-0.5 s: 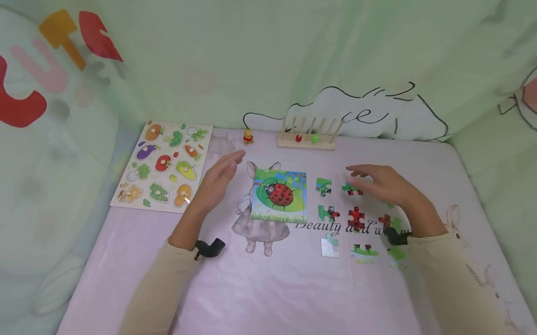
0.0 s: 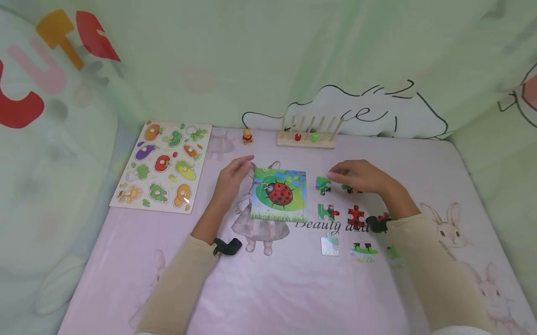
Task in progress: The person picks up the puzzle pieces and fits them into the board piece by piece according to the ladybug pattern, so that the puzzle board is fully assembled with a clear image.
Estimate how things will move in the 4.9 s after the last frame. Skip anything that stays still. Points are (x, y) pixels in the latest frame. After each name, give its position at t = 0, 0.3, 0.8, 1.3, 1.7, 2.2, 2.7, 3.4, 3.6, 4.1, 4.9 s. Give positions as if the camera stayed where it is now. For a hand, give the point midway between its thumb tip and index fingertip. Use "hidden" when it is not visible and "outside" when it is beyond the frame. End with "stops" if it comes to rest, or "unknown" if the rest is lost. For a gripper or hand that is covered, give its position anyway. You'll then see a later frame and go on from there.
green corner puzzle piece: (323, 185) (323, 185) (323, 185) (323, 187) (323, 186) (324, 185) (321, 185) (303, 181) (296, 180) (284, 178) (278, 179)
left hand: (264, 160) (267, 164) (271, 174) (277, 184) (275, 188) (274, 189) stops
right hand: (341, 173) (339, 173) (333, 177) (335, 185) (337, 185) (339, 183) (338, 181) (317, 174) (311, 173) (299, 171) (294, 173)

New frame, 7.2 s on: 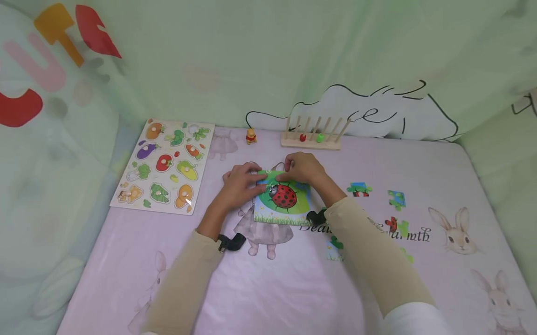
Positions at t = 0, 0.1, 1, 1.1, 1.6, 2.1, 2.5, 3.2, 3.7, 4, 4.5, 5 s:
right hand: (295, 176) (295, 175) (294, 175) (294, 175) (294, 175) (294, 175) (294, 175) (305, 173) (337, 174) (354, 177) (368, 184) (371, 188)

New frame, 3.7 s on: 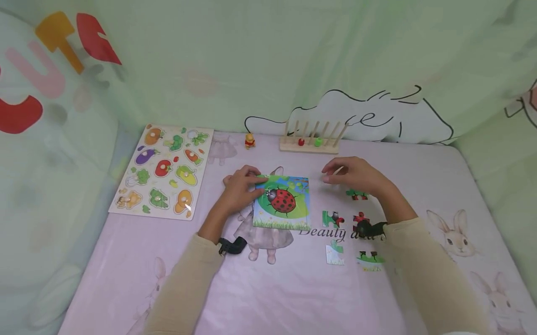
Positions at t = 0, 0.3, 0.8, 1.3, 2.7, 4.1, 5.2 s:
blue, green and red edge puzzle piece: (357, 195) (357, 195) (357, 191) (356, 191) (353, 190) (318, 182) (293, 182)
right hand: (335, 177) (353, 180) (366, 187) (369, 191) (368, 188) (336, 179) (312, 180)

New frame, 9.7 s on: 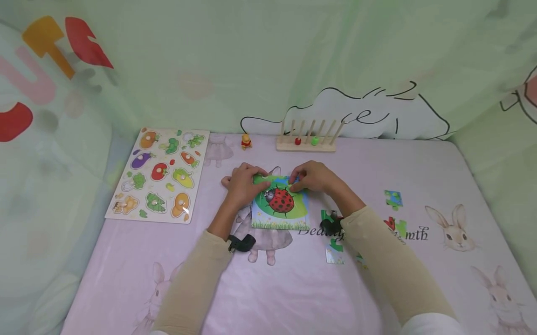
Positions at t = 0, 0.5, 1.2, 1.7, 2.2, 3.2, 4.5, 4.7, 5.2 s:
right hand: (303, 187) (302, 186) (303, 186) (303, 186) (304, 186) (304, 185) (380, 185) (393, 186) (403, 192)

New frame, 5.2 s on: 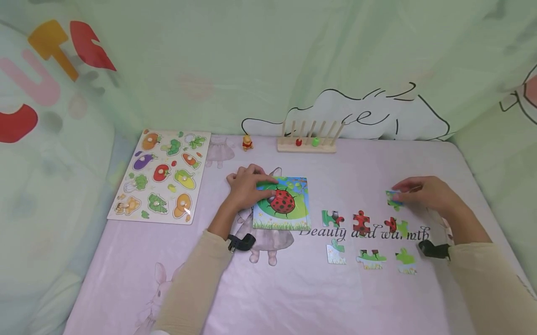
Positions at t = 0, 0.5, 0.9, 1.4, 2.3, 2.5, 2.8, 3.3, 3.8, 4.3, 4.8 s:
blue and green corner puzzle piece: (394, 198) (394, 198) (395, 198) (383, 192) (334, 188) (327, 188) (314, 188) (302, 187) (295, 187) stops
right hand: (403, 192) (404, 197) (404, 196) (392, 186) (346, 182) (339, 182) (329, 182) (317, 181) (311, 181) stops

